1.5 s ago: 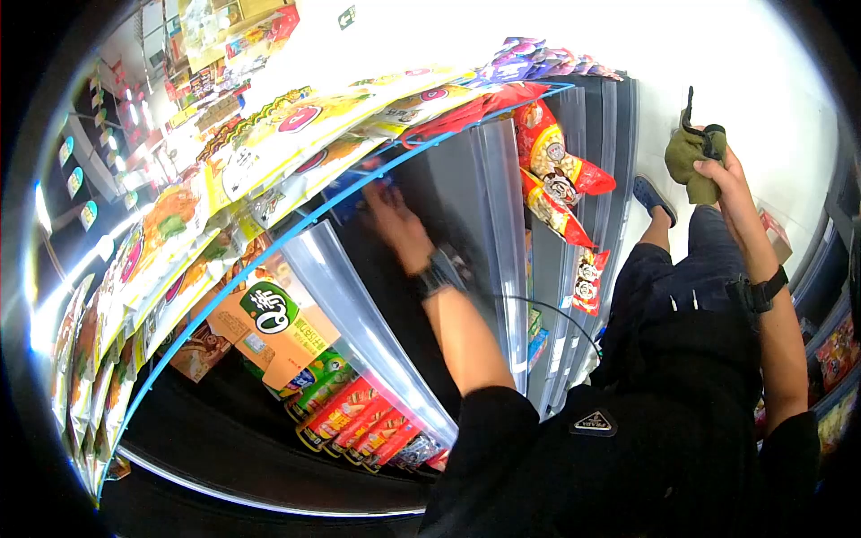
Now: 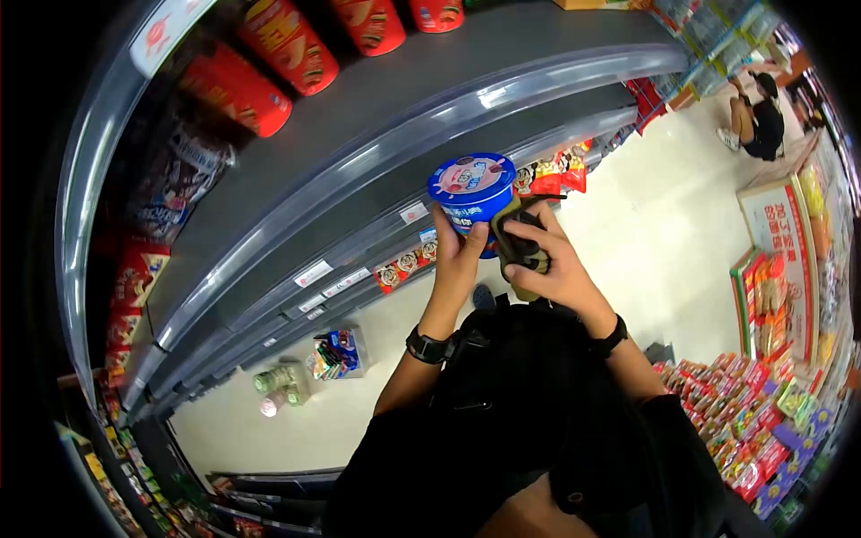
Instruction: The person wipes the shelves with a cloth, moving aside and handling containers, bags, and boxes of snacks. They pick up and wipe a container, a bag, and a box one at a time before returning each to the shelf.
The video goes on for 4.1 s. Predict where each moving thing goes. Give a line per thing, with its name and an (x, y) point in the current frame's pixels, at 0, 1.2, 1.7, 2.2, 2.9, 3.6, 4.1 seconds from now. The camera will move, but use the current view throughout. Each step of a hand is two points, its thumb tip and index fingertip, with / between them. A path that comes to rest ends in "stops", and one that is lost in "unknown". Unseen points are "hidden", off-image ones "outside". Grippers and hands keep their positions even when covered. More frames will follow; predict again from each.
olive green cloth: (519, 242) (564, 135) (560, 138) (555, 142) (556, 140) (585, 150) (594, 172)
blue cookie cup: (474, 199) hidden hidden hidden (535, 127) (535, 148) (545, 158)
left hand: (483, 220)/(451, 184) (518, 297)/(510, 318) (530, 310)/(520, 323) (526, 139)/(523, 138) (541, 114)/(514, 103) (546, 149)/(501, 131) (547, 160)/(503, 143)
right hand: (513, 272)/(506, 227) (545, 122)/(547, 94) (539, 118)/(541, 102) (537, 106)/(542, 96) (545, 93)/(540, 88) (575, 129)/(570, 106) (582, 160)/(585, 131)

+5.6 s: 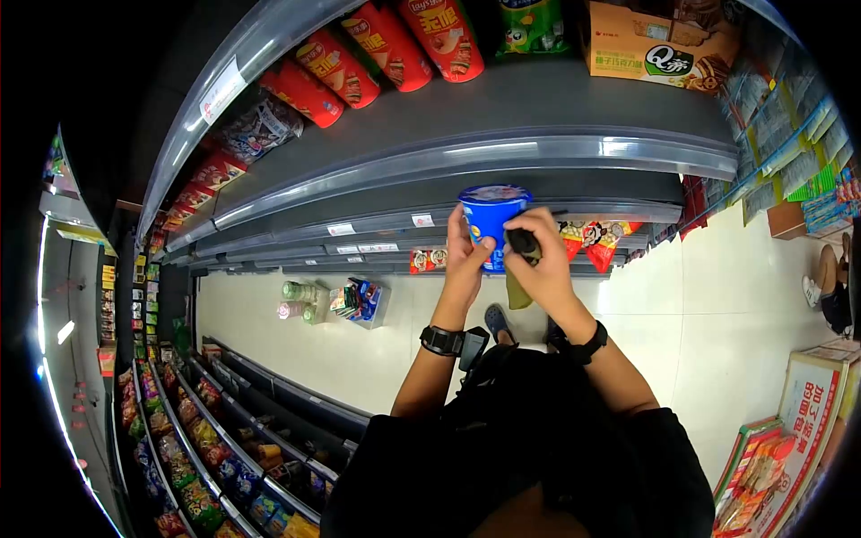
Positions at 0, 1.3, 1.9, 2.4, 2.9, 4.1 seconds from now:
olive green cloth: (521, 266) (513, 258) (370, 331) (275, 355) (260, 325) (229, 283)
blue cookie cup: (492, 225) (470, 245) (373, 288) (289, 346) (272, 342) (219, 260)
left hand: (492, 237)/(466, 201) (481, 281)/(438, 226) (371, 323)/(344, 274) (294, 367)/(263, 349) (268, 355)/(251, 344) (219, 272)/(205, 259)
right hand: (511, 250)/(511, 225) (530, 232)/(533, 209) (373, 309)/(352, 297) (281, 358)/(263, 353) (262, 340)/(262, 331) (220, 263)/(222, 261)

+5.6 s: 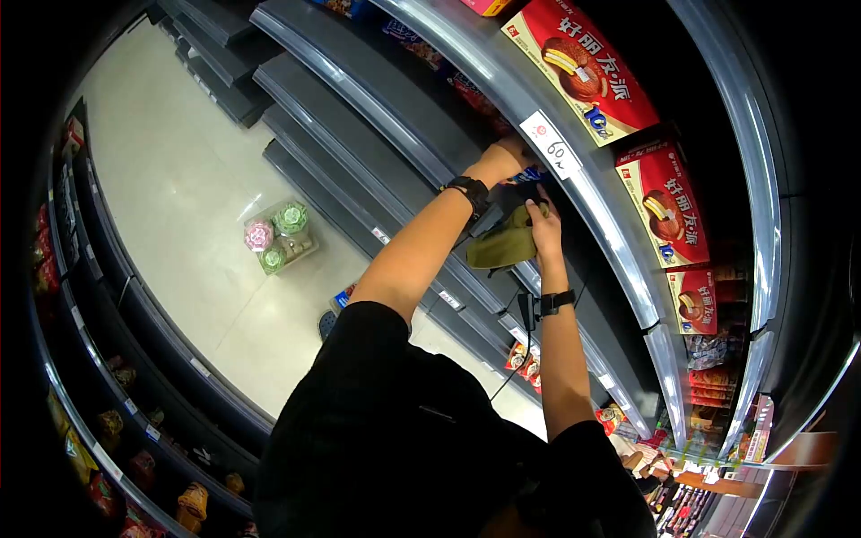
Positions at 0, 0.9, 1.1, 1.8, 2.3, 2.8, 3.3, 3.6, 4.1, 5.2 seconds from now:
olive green cloth: (504, 242) (506, 245) (515, 258) (539, 411) (467, 468) (638, 422) (609, 342) (604, 339) (609, 338) (611, 342)
left hand: (536, 163)/(531, 145) (488, 197)/(487, 208) (442, 266)/(436, 279) (468, 363)/(462, 366) (484, 390)/(484, 383) (387, 379)/(382, 374) (364, 394)/(361, 388) (346, 410)/(344, 409) (377, 415)/(375, 410) (386, 417)/(383, 412)
right hand: (528, 201)/(535, 189) (522, 223)/(533, 220) (513, 246)/(530, 235) (535, 409)/(542, 402) (481, 471)/(481, 471) (632, 429)/(639, 428) (597, 352)/(608, 340) (593, 347)/(607, 335) (598, 346)/(605, 340) (600, 349)/(607, 344)

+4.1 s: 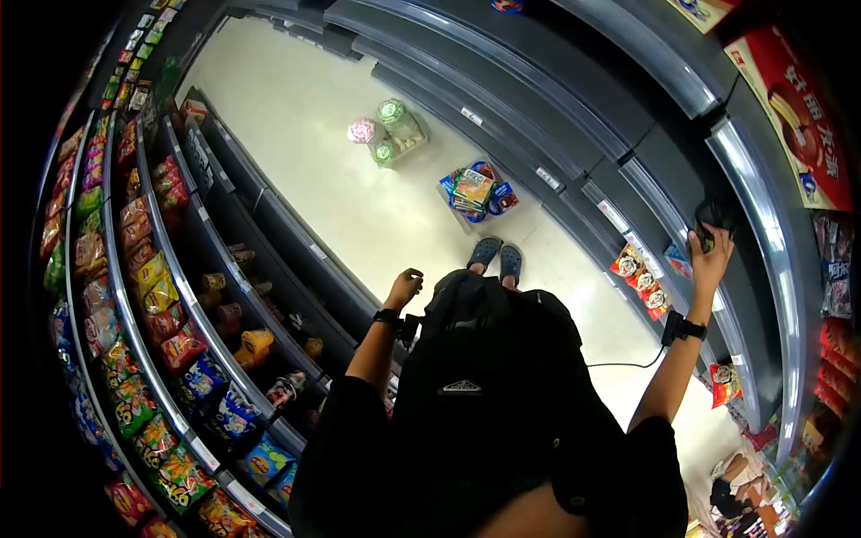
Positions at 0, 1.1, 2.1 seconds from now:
olive green cloth: (712, 222) (712, 226) (732, 223)
left hand: (420, 279)/(423, 276) (421, 279)/(423, 275) (345, 258)/(348, 254)
right hand: (695, 233)/(706, 224) (693, 232)/(707, 230) (715, 216)/(729, 224)

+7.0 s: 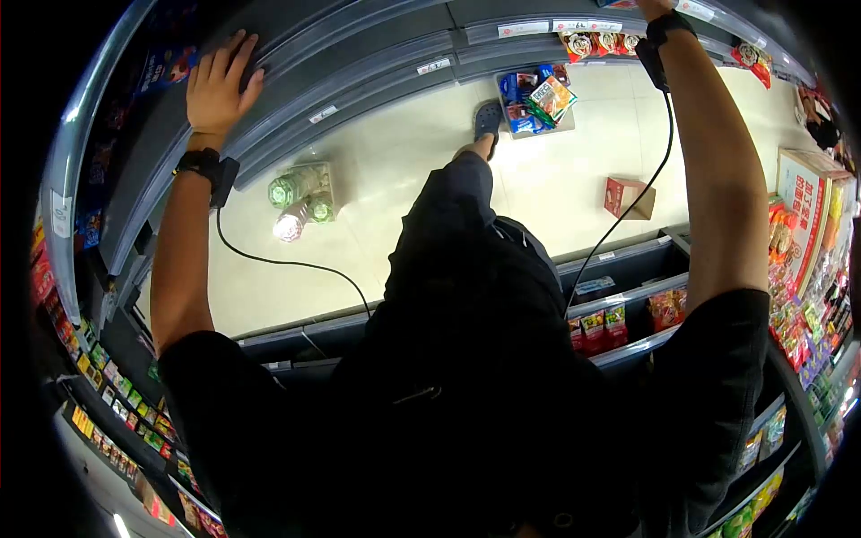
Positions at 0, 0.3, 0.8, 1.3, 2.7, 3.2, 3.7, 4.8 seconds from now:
left hand: (256, 64)/(256, 34) (256, 72)/(255, 43) (248, 74)/(245, 41) outside unknown

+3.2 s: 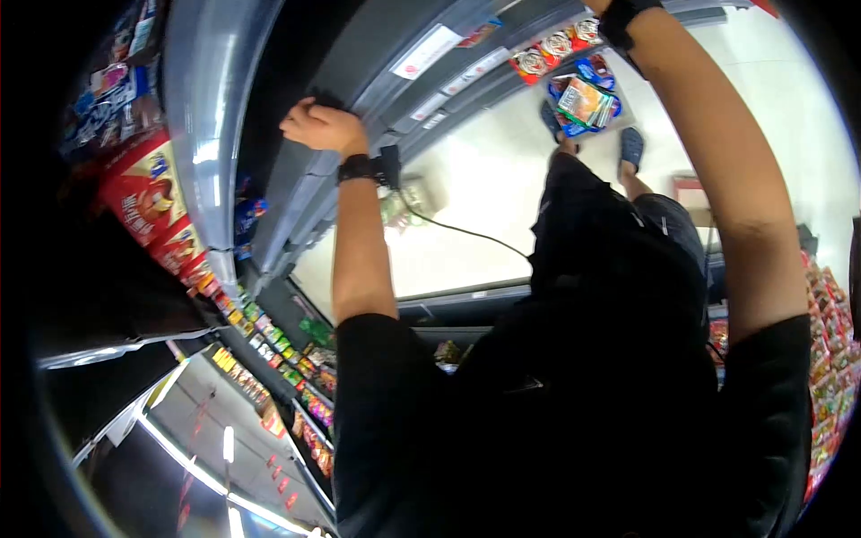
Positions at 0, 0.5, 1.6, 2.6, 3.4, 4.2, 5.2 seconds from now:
olive green cloth: hidden hidden (423, 4) (321, 106) hidden (387, 12) outside

